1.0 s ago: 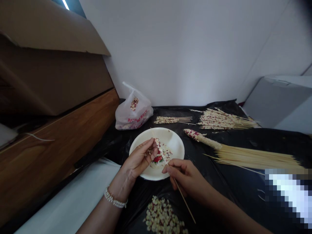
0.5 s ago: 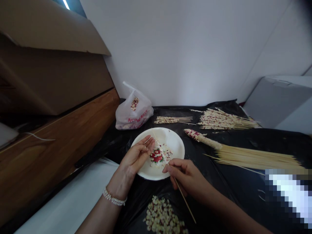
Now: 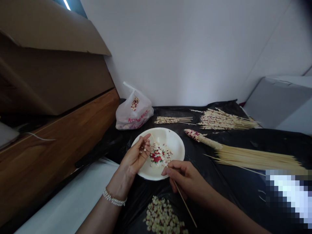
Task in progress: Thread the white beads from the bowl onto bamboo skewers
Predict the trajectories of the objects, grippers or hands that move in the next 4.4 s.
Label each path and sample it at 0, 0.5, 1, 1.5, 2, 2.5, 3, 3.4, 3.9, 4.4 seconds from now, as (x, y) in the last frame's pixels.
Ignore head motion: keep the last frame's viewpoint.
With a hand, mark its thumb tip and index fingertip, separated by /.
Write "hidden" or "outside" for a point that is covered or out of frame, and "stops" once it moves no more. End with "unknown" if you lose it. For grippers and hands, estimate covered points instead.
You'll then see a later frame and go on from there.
right hand: (164, 169)/(163, 178) (160, 176)/(161, 185) (160, 176)/(158, 186) (160, 175)/(160, 184) (161, 174)/(161, 184) (161, 176)/(161, 185) (161, 176)/(161, 184) (161, 177)/(161, 185) (162, 177)/(162, 184) (161, 175)/(162, 184)

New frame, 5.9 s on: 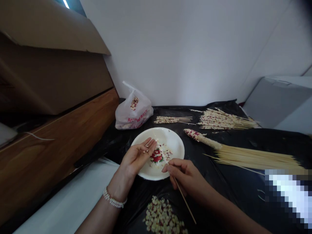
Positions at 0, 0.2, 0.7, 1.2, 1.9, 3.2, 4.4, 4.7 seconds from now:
bamboo skewer with white beads: (172, 174) (172, 174) (169, 176) (169, 177) (168, 178) (167, 178) (168, 177) (169, 176)
left hand: (149, 151)/(150, 137) (149, 150)/(150, 137) (143, 139)/(147, 134) (146, 141)/(148, 133) (145, 138)/(144, 133) (145, 138)/(144, 133) (145, 136)/(147, 134) (147, 136)/(150, 135)
right hand: (164, 166)/(163, 174) (165, 166)/(163, 174) (161, 172)/(161, 181) (160, 173)/(161, 182) (160, 175)/(160, 184) (160, 174)/(159, 184) (160, 173)/(159, 183) (162, 172)/(160, 181)

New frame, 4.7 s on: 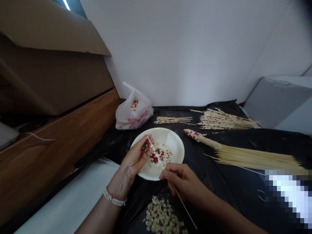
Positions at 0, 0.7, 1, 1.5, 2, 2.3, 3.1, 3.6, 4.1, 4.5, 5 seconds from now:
left hand: (148, 137)/(150, 136) (152, 150)/(153, 136) (152, 145)/(153, 136) (144, 138)/(143, 133) (144, 139)/(143, 132) (144, 138)/(142, 132) (145, 138)/(145, 133) (145, 137)/(146, 135) (149, 139)/(150, 137) (151, 151)/(152, 137) (151, 150)/(150, 136)

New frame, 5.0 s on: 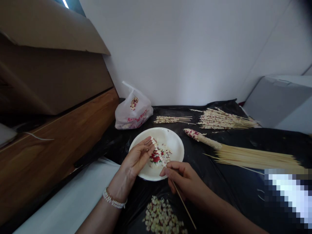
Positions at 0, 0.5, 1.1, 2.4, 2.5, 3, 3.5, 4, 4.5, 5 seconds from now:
bamboo skewer with white beads: (171, 176) (171, 176) (169, 177) (167, 179) stops
left hand: (151, 150)/(150, 136) (152, 149)/(150, 135) (146, 140)/(147, 134) (144, 138)/(145, 133) (144, 138)/(145, 133) (145, 138)/(145, 133) (146, 137)/(146, 133) (144, 136)/(147, 134) (145, 136)/(147, 133) (148, 137)/(151, 135)
right hand: (163, 169)/(161, 178) (163, 169)/(161, 178) (162, 171)/(162, 181) (160, 174)/(158, 183) (160, 174)/(158, 182) (159, 175)/(157, 184) (159, 174)/(158, 183) stops

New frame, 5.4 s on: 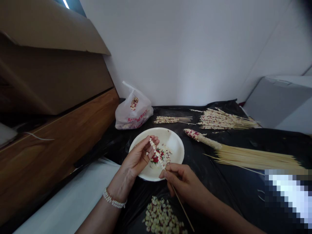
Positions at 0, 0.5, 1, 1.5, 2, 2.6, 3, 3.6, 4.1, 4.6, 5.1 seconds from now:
left hand: (149, 138)/(153, 136) (151, 153)/(150, 135) (149, 143)/(151, 136) (143, 137)/(145, 134) (143, 137)/(144, 132) (144, 138)/(145, 132) (146, 138)/(146, 133) (143, 136)/(146, 133) (145, 137)/(147, 134) (147, 137)/(150, 135) (152, 141)/(154, 138)
right hand: (161, 173)/(161, 182) (161, 171)/(161, 182) (161, 172)/(163, 183) (161, 175)/(163, 187) (159, 179)/(158, 189) (159, 178)/(158, 186) (159, 177)/(157, 185) (160, 178)/(158, 187) (160, 176)/(160, 186) (161, 175)/(160, 185) (164, 167)/(163, 176)

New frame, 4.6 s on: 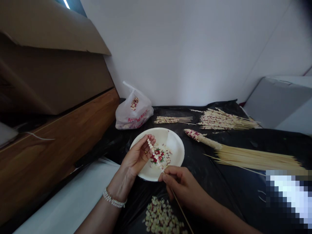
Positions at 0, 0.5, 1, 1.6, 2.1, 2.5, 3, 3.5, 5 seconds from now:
bamboo skewer with white beads: (168, 180) (172, 174) (173, 173) (172, 175) (174, 172) (174, 172) (174, 167) (177, 165) (182, 162)
left hand: (148, 137)/(150, 136) (152, 142)/(154, 138) (160, 164)/(161, 155) (161, 171)/(159, 172) (164, 174)/(163, 176) (161, 177)/(162, 176) (161, 154)/(160, 151) (145, 137)/(148, 132) (217, 148)/(221, 152)
right hand: (161, 175)/(160, 185) (164, 167)/(163, 176) (166, 166)/(164, 174) (166, 168)/(166, 178) (168, 167)/(166, 175) (168, 166)/(169, 176) (169, 162)/(167, 169) (171, 159)/(168, 166) (179, 157)/(176, 157)

